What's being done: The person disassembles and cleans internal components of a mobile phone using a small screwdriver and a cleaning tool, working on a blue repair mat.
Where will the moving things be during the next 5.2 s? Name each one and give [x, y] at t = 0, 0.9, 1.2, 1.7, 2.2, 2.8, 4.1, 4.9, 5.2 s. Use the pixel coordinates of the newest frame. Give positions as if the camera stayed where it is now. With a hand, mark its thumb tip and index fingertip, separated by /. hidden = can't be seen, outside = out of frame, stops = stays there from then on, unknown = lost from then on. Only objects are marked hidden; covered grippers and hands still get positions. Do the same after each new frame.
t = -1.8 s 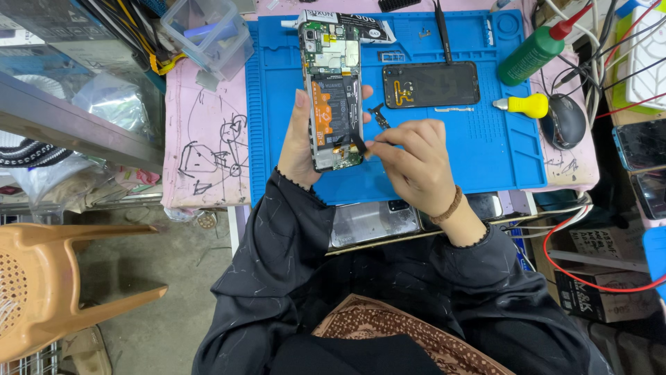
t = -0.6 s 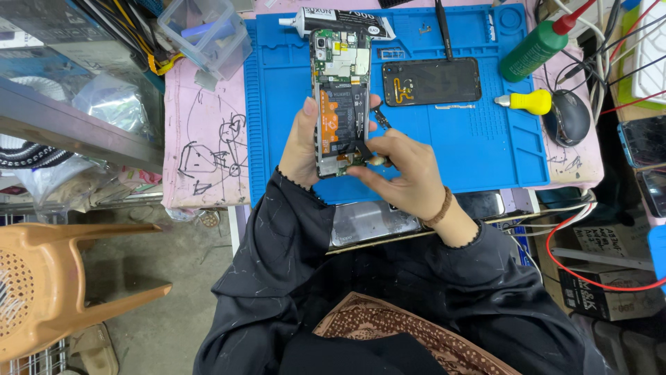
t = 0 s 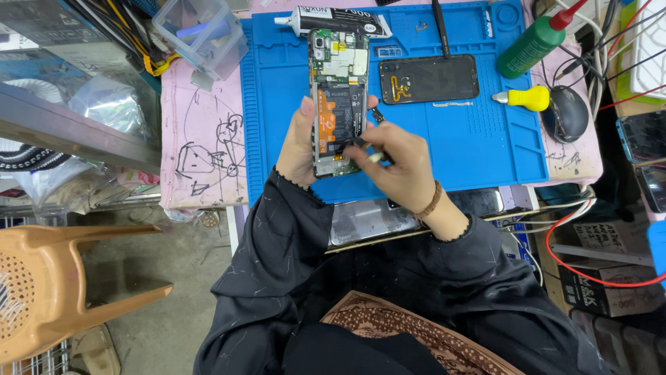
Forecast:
opened smartphone without back cover: [339, 102] [327, 96] [328, 94] [325, 91] [331, 86] [335, 85] [342, 93] [345, 98] [347, 103]
small silver screwdriver with red cap: [381, 157] [395, 126] [392, 134] [424, 132] stops
left hand: [300, 97]/[355, 86] [292, 92]/[346, 76] [294, 93]/[342, 73] [316, 101]/[320, 63] [343, 130]/[328, 61] [364, 150]/[341, 69] [374, 154]/[341, 74] stops
right hand: [347, 155]/[359, 140] [408, 142]/[393, 116] [401, 137]/[388, 113] [350, 162]/[367, 130] [355, 163]/[371, 130] [355, 170]/[373, 134] [356, 118]/[356, 108] [360, 124]/[361, 117] [362, 125]/[363, 121]

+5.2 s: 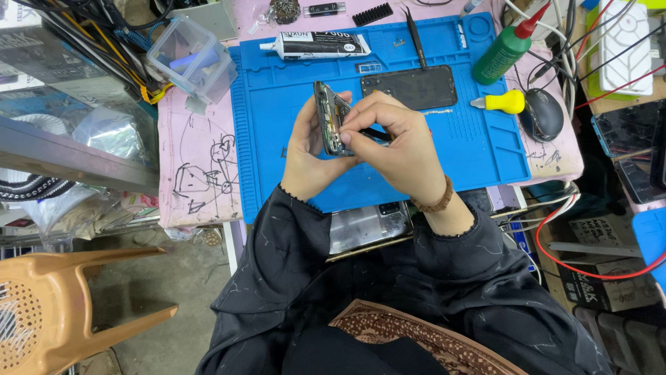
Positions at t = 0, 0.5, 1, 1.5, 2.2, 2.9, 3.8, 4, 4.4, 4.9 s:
opened smartphone without back cover: [332, 118] [332, 114] [329, 112] [340, 118] [347, 126] [306, 105] [296, 104] [301, 99] [311, 93] [315, 90]
left hand: [367, 161]/[328, 91] [366, 164]/[328, 90] [361, 171]/[337, 102] [363, 178]/[352, 111] [369, 174]/[352, 100] [317, 148]/[327, 96] [315, 141]/[316, 96] [338, 158]/[322, 95] [351, 157]/[310, 80] [351, 151]/[300, 77]
right hand: [346, 137]/[346, 134] [357, 131]/[360, 128] [348, 129]/[350, 123] [358, 114]/[358, 106] [358, 119]/[360, 113] [390, 122]/[388, 120] [345, 165]/[336, 144] [347, 158]/[342, 138] stops

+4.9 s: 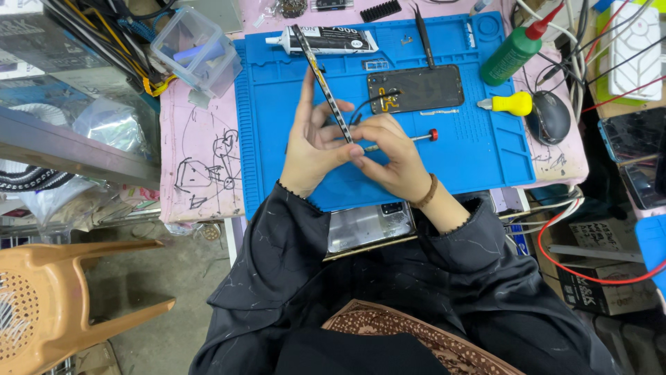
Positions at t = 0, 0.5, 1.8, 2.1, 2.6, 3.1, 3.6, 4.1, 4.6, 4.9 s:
opened smartphone without back cover: [324, 85] [334, 85] [363, 133] [367, 136] [369, 126] [363, 127] [377, 121] [378, 124] [375, 115] [377, 117]
left hand: [358, 149]/[308, 71] [370, 138]/[309, 75] [378, 147]/[350, 127] [378, 147]/[355, 133] [377, 143]/[353, 127] [376, 144]/[349, 127] [377, 144]/[351, 127] [377, 143]/[351, 127] [377, 143]/[354, 119] [375, 141]/[349, 111]
right hand: [353, 160]/[354, 136] [361, 146]/[359, 145] [381, 137]/[392, 133] [384, 136]/[395, 135] [385, 130]/[390, 124] [389, 134]/[392, 123] [404, 122]/[383, 109] [393, 128]/[388, 111] [378, 120]/[384, 104] [414, 84]/[415, 73]

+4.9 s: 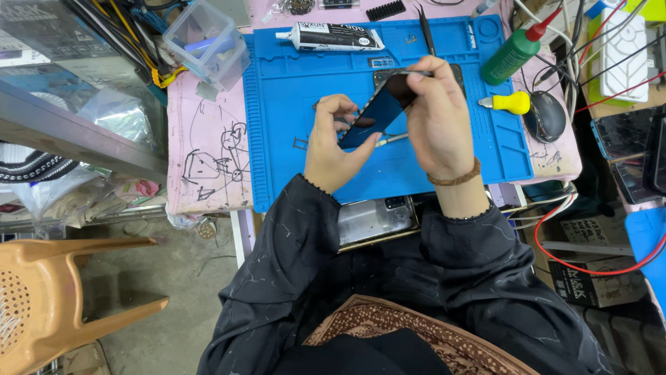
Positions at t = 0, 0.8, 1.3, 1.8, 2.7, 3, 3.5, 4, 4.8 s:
opened smartphone without back cover: [379, 110] [287, 78] [299, 78] [346, 94] [364, 100] [363, 102] [366, 99] [365, 101] [324, 81]
left hand: [376, 135]/[351, 105] [317, 102]/[268, 73] [326, 105]/[284, 73] [356, 118]/[340, 90] [369, 124]/[357, 95] [370, 124]/[357, 96] [372, 125]/[360, 94] [371, 125]/[360, 94] [345, 108]/[320, 84]
right hand: [417, 77]/[418, 66] [425, 132]/[423, 115] [432, 132]/[429, 114] [472, 122]/[469, 117] [656, 207]/outside outside outside outside outside

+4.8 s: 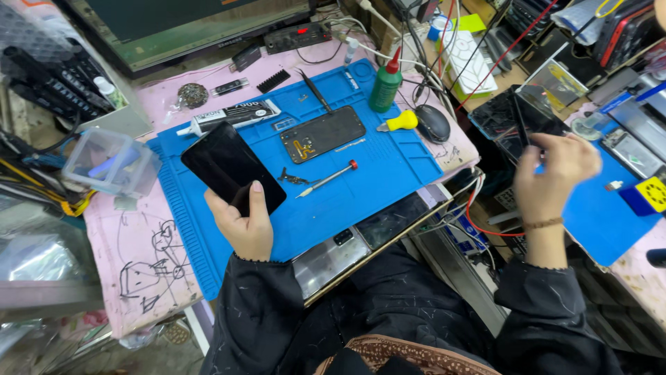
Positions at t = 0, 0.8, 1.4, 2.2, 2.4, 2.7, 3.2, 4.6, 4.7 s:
opened smartphone without back cover: [233, 170] [251, 175] [216, 176] [235, 180] [248, 178] [269, 178] [281, 182] [285, 191] [285, 192]
yellow-handled pry blade: [401, 122] [401, 122] [393, 124] [380, 129] [363, 136] [349, 127] [332, 147] [367, 158] [366, 159]
left hand: [259, 185]/[231, 173] [263, 190]/[242, 173] [240, 191]/[204, 174] [253, 194]/[230, 176] [263, 196]/[241, 174] [275, 197]/[258, 172] [284, 202]/[273, 182] [266, 206]/[256, 193] [267, 206]/[256, 194]
right hand: [531, 157]/[534, 147] [329, 182]/[324, 172] [365, 149]/[359, 138] [375, 135]/[375, 121] [351, 146]/[357, 128] [339, 135]/[344, 123] [316, 158]/[323, 143] [343, 166]/[367, 146] [342, 167]/[365, 150]

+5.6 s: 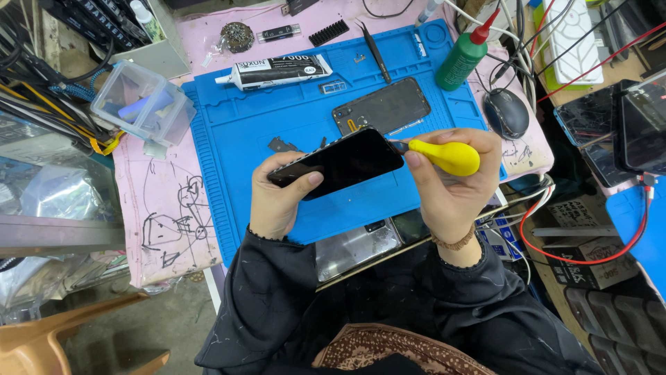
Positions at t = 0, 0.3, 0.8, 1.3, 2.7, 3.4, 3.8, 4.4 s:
yellow-handled pry blade: [443, 155] [444, 156] [439, 140] [436, 120] [458, 191] [453, 177] [448, 143] [426, 112]
left hand: [316, 177]/[307, 161] [317, 178]/[308, 161] [318, 180]/[306, 167] [317, 177]/[306, 165] [323, 197]/[311, 179] [324, 192]/[311, 179] [324, 188]/[313, 175] [320, 171]/[310, 157]
right hand: [412, 154]/[449, 145] [412, 154]/[448, 144] [408, 146]/[438, 131] [411, 136]/[431, 113] [421, 188]/[460, 170] [417, 177]/[452, 160] [418, 164]/[438, 133] [401, 129]/[421, 106]

